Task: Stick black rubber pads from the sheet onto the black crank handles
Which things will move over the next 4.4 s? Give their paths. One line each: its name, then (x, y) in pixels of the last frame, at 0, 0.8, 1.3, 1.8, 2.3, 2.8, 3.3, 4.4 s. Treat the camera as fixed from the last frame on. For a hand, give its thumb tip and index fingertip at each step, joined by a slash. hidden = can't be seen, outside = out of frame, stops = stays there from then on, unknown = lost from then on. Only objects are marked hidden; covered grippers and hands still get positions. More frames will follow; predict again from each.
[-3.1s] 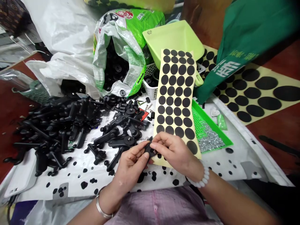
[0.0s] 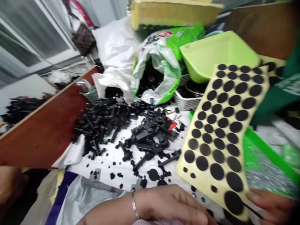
black crank handle: hidden (109, 138) (164, 164) (166, 162) (167, 160) (168, 161) (165, 167) (165, 163)
round black rubber pad: hidden hidden (173, 162) (172, 159) (171, 157) (171, 156) (171, 157) (169, 158)
left hand: (209, 217)/outside (114, 133)/(114, 130) (167, 169)/(168, 146) (172, 166)/(170, 147) (173, 162)/(171, 147) (170, 159)/(170, 146) (165, 155)/(169, 148) (167, 159)/(169, 148)

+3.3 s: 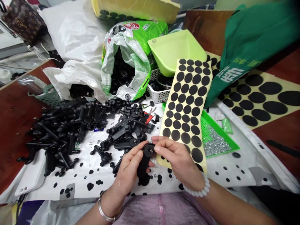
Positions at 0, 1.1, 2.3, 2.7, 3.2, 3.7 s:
black crank handle: (145, 161) (145, 157) (123, 144) (125, 144) stops
round black rubber pad: (150, 150) (149, 151) (124, 144) (129, 143) (135, 143) (135, 143)
left hand: (144, 150)/(148, 142) (146, 153)/(148, 142) (128, 141)/(127, 136) (144, 129)/(134, 117) (186, 168)/(191, 169) (188, 165)/(185, 155)
right hand: (155, 146)/(154, 151) (162, 157)/(162, 135) (207, 168)/(201, 163) (211, 177)/(213, 159) (199, 170)/(195, 159) (202, 171)/(193, 166)

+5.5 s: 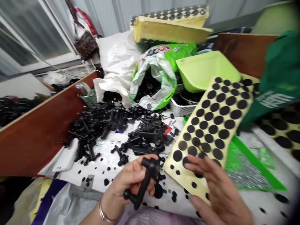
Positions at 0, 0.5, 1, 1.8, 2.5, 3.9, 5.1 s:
black crank handle: (146, 181) (177, 192) (169, 184) (173, 184) (173, 184) (172, 181) (171, 184)
round black rubber pad: (202, 152) (200, 163) (203, 182) (187, 178) (187, 178) (180, 174) (176, 182)
left hand: (145, 174)/(155, 158) (180, 198)/(179, 164) (174, 179)/(176, 164) (179, 185)/(179, 166) (179, 184)/(180, 165) (178, 179)/(178, 166) (172, 177)/(176, 176)
right hand: (197, 190)/(207, 160) (186, 192)/(195, 160) (206, 176)/(207, 182) (191, 174)/(188, 175) (192, 173)/(185, 167) (186, 172)/(186, 176) (183, 173)/(178, 175)

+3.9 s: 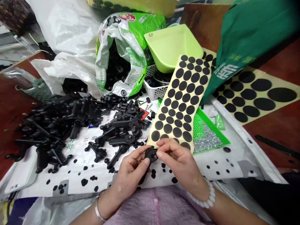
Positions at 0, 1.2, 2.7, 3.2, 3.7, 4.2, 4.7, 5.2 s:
yellow sheet of black rubber pads: (180, 105) (180, 105) (179, 116) (183, 113) (183, 111) (184, 113) (181, 115) (179, 118)
black crank handle: (147, 162) (146, 166) (116, 137) stops
round black rubber pad: (152, 155) (149, 162) (123, 129) stops
round black rubber pad: (156, 136) (156, 136) (156, 136) (156, 136) (158, 147) (158, 153) (162, 171) (175, 152)
left hand: (151, 159)/(152, 147) (146, 159)/(151, 157) (163, 138)/(155, 125) (162, 145)/(162, 143) (162, 149)/(162, 155) (159, 144)/(155, 156) (156, 140)/(155, 153) (127, 122)/(129, 118)
right hand: (158, 151)/(158, 155) (154, 153)/(151, 156) (189, 154)/(189, 147) (177, 149)/(172, 141) (167, 148)/(161, 143) (166, 150)/(161, 151) (177, 178)/(169, 181) (185, 163)/(181, 159)

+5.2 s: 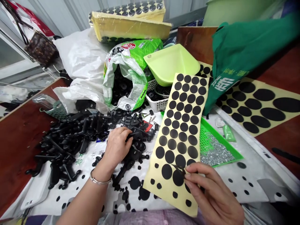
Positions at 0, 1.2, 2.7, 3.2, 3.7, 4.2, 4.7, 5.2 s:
black crank handle: (131, 136) (158, 180) (157, 176) (161, 187) (150, 180) (156, 162) (144, 162) (148, 168)
round black rubber pad: (180, 169) (152, 152) hidden (173, 141) (157, 152) (154, 154) (152, 157) (149, 159)
left hand: (131, 136)/(133, 132) (157, 181)/(158, 180) (163, 182)/(165, 164) (163, 195)/(169, 176) (156, 186)/(163, 173) (139, 169)/(136, 150) (151, 176)/(141, 148) (153, 178)/(145, 150)
right hand: (191, 182)/(185, 177) (171, 158)/(161, 155) (172, 181)/(173, 160) (180, 172)/(181, 151) (163, 186)/(159, 158) (164, 175)/(181, 152) (155, 179)/(157, 155) (163, 180)/(153, 167)

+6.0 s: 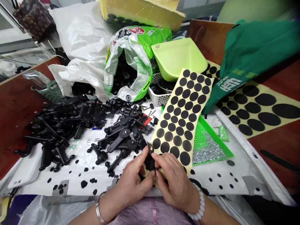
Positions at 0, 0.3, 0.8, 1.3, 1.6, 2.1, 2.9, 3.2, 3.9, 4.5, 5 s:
black crank handle: (148, 159) (149, 158) (149, 159) (152, 162) (150, 156) (152, 160) (147, 154) (145, 150) (148, 153) (150, 159) (151, 157)
round black rubber pad: (151, 149) (154, 147) (153, 151) (154, 142) (156, 140) (157, 134) (159, 129) (162, 128) (157, 139) (152, 149) (157, 143)
left hand: (151, 172)/(149, 146) (150, 168)/(146, 141) (150, 169)/(147, 142) (153, 172)/(153, 144) (151, 167)/(148, 140) (153, 171)/(155, 142) (148, 163)/(144, 139) (148, 158)/(143, 135) (147, 161)/(146, 141) (147, 158)/(148, 142) (151, 164)/(152, 144)
right hand: (161, 172)/(151, 154) (161, 170)/(156, 154) (162, 171)/(154, 159) (163, 159)/(156, 145) (163, 159)/(160, 144) (161, 156)/(159, 140) (162, 152)/(163, 132) (165, 151)/(166, 133) (161, 157)/(159, 139) (164, 165)/(155, 154) (160, 158)/(162, 144)

